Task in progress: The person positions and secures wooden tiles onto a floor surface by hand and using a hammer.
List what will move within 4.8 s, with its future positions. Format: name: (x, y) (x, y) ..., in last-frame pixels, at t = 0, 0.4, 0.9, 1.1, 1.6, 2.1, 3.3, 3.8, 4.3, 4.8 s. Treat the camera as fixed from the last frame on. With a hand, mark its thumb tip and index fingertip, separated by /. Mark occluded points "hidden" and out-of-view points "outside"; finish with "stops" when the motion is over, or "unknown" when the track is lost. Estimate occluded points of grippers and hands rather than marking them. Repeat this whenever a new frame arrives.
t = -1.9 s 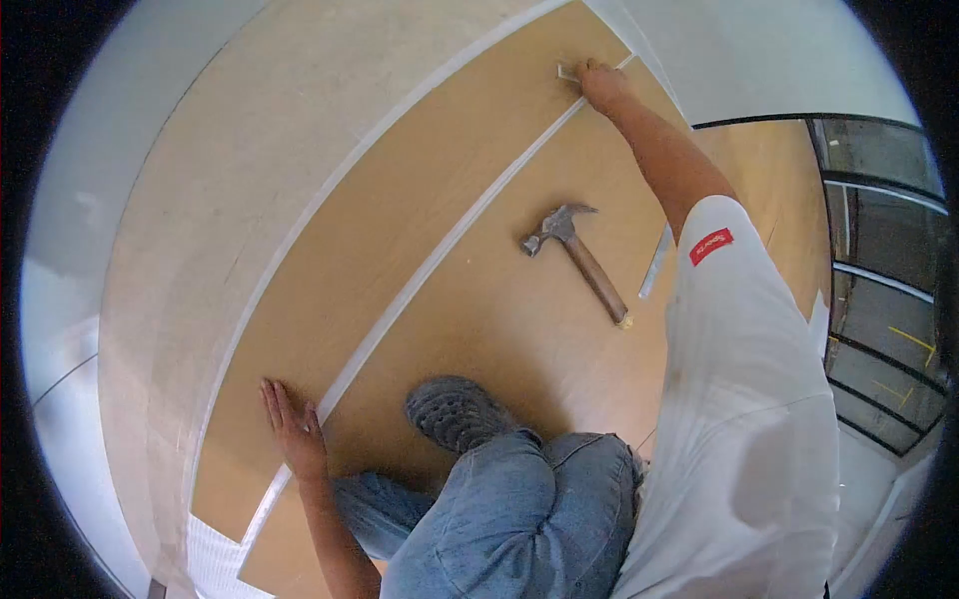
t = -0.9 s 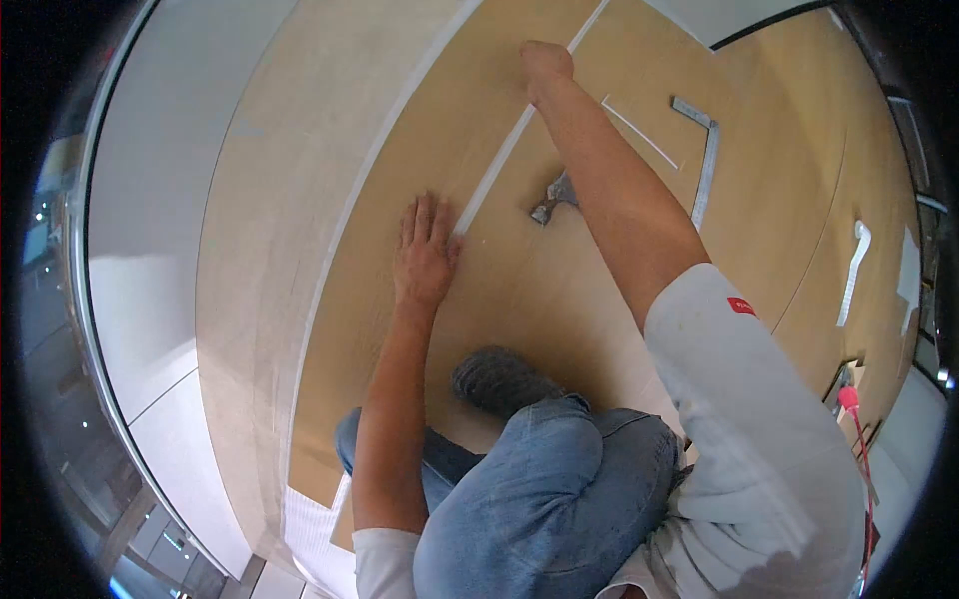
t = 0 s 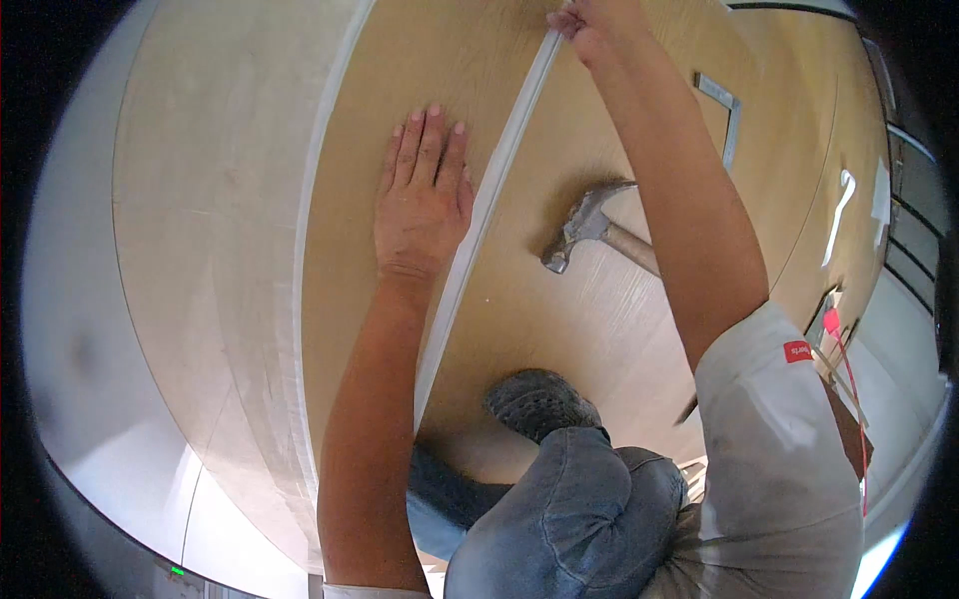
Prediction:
long wooden floor plank: (375, 247) (377, 253) (373, 249) (370, 250) (373, 252) (374, 252) (397, 243) (391, 256) (395, 261) (387, 254)
left hand: (463, 168)/(461, 121) (458, 168)/(458, 121) (456, 165)/(454, 117) (456, 169)/(453, 119) (458, 171)/(459, 125) (457, 170)/(453, 122) (455, 195)/(449, 145) (463, 183)/(452, 138) (467, 188)/(459, 144) (419, 168)/(406, 124)
right hand: outside outside outside outside outside outside outside outside outside (428, 82)/(447, 21)

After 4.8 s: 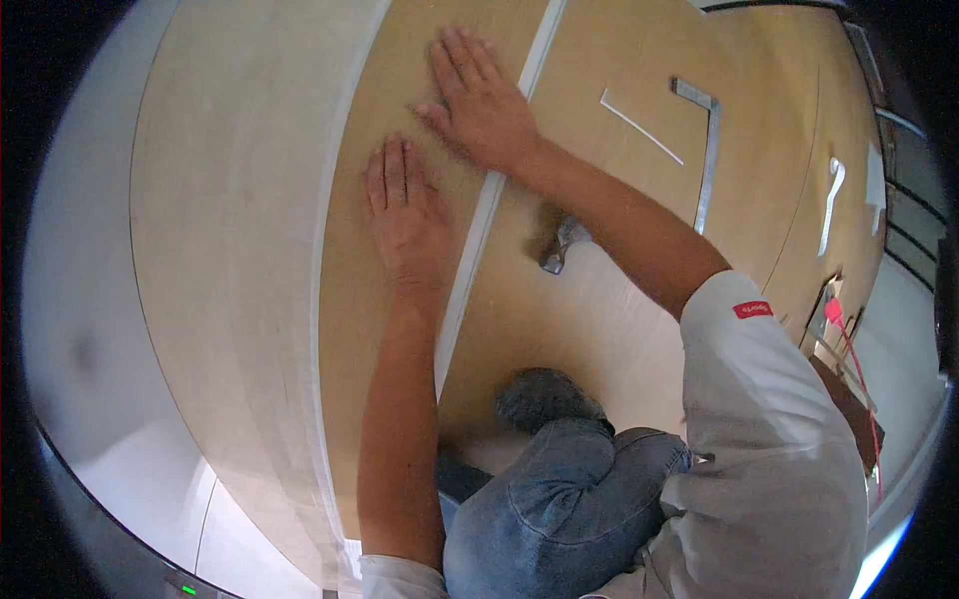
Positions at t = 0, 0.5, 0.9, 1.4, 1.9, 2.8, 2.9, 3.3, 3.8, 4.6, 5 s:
left hand: (420, 186)/(406, 145) (397, 189)/(406, 150) (430, 192)/(447, 158) (441, 192)/(450, 153) (435, 186)/(435, 141) (471, 214)/(488, 169) (476, 214)/(486, 164) (460, 290)/(448, 243) (430, 483)/(415, 469) (373, 413)/(332, 416) (370, 411)/(324, 407)
right hand: (424, 106)/(438, 48) (489, 232)/(474, 187) (496, 251)/(473, 225) outside outside (561, 117)/(542, 86) (561, 120)/(541, 88) (571, 132)/(547, 99) (576, 113)/(557, 88) (374, 180)/(350, 177) (350, 200)/(341, 191)

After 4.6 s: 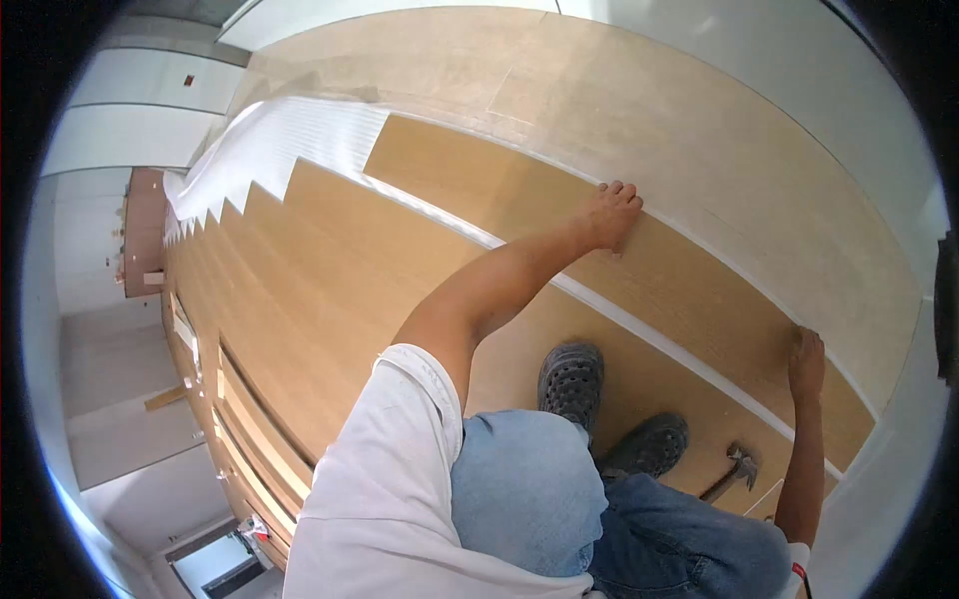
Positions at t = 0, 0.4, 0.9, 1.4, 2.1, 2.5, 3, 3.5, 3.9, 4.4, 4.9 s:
long wooden floor plank: (659, 277) (659, 284) (664, 309) (666, 310) (690, 316) (682, 321) (677, 321) (675, 316) (673, 315) (649, 303) (640, 292)
left hand: (617, 248)/(635, 206) (622, 246)/(647, 202) (601, 248)/(630, 203) (607, 223)/(628, 189) (617, 199)/(605, 196) (604, 186)/(586, 186) (586, 187)/(572, 179) (597, 194)/(579, 192) (594, 193)/(577, 191) (544, 173)/(542, 171) (550, 180)/(540, 166)
right hand: (798, 347)/(804, 332) (798, 329)/(801, 323) (787, 317)/(788, 321) (774, 303)/(777, 309) (841, 390)/(844, 391) (846, 391)/(847, 395) (835, 387)/(837, 396) (829, 380)/(833, 382) (828, 377)/(832, 381) (814, 361)/(818, 369) (789, 326)/(790, 335)

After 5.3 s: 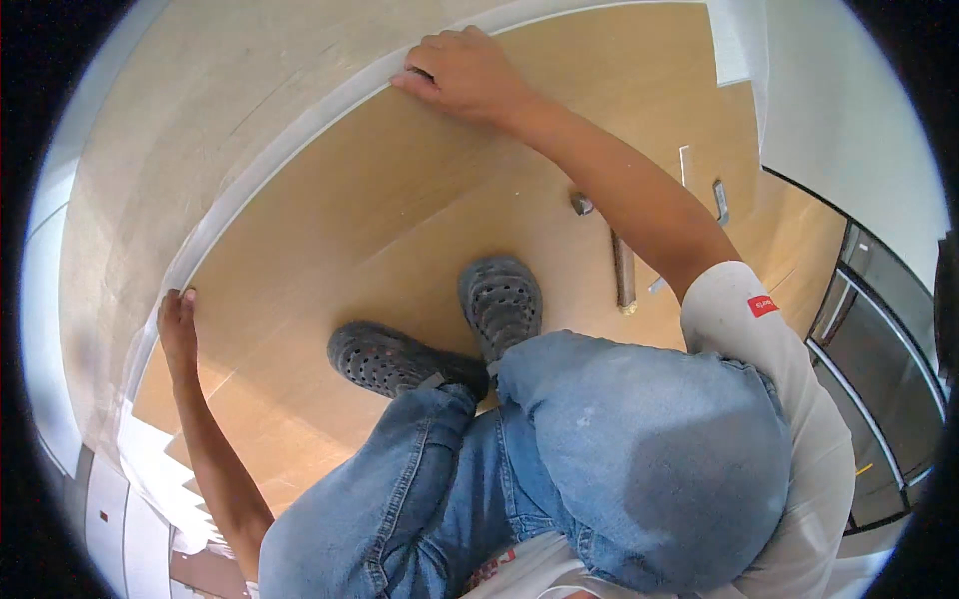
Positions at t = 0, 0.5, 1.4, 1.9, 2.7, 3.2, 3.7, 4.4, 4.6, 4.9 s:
long wooden floor plank: (363, 180) (379, 164) (408, 149) (408, 138) (413, 126) (407, 131) (412, 130) (412, 130) (400, 127) (402, 130)
left hand: (188, 287)/(186, 294) (222, 239)/(212, 257) (194, 273)/(191, 285) (188, 277)/(188, 285) (192, 267)/(193, 273) (190, 274)/(192, 278) (183, 272)/(185, 279) (187, 273)/(188, 281) (182, 270)/(184, 278) (191, 267)/(190, 276)
right hand: (404, 81)/(426, 73) (484, 27)/(506, 34) (480, 30)/(504, 41) (476, 26)/(495, 39) (484, 23)/(501, 38) (476, 21)/(494, 35) (481, 26)/(496, 39) stops

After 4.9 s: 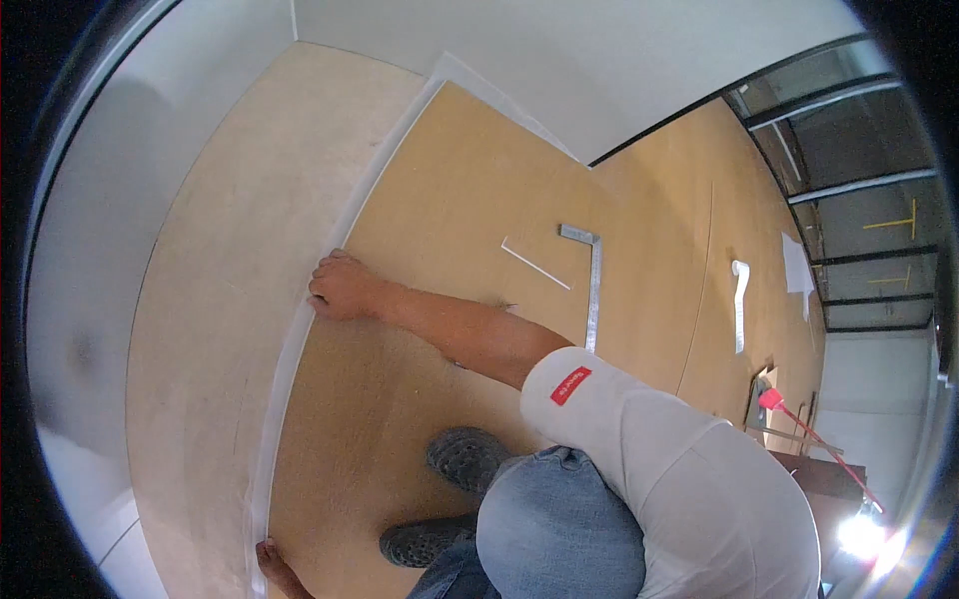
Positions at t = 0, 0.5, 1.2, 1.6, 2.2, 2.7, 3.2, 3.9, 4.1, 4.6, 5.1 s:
long wooden floor plank: (345, 376) (329, 422) (317, 488) (312, 500) (323, 505) (323, 443) (338, 397) stops
left hand: (266, 536)/(269, 542) (263, 558)/(259, 558) (274, 544)/(264, 546) (275, 561)/(263, 570) (292, 565)/(280, 567) (285, 562)/(263, 570) (285, 567)/(257, 567) (331, 557)/(306, 571) (362, 562)/(331, 577) (355, 559)/(338, 557) (378, 560)/(350, 565)
right hand: (319, 296)/(332, 292) (341, 269)/(341, 260) (370, 242)/(359, 233) (361, 243)/(352, 230) (367, 245)/(358, 231) (373, 232)/(367, 199) (386, 197)/(400, 159) (464, 204)/(482, 174) (445, 208)/(465, 186) (385, 277)/(370, 248) (387, 280)/(373, 251)

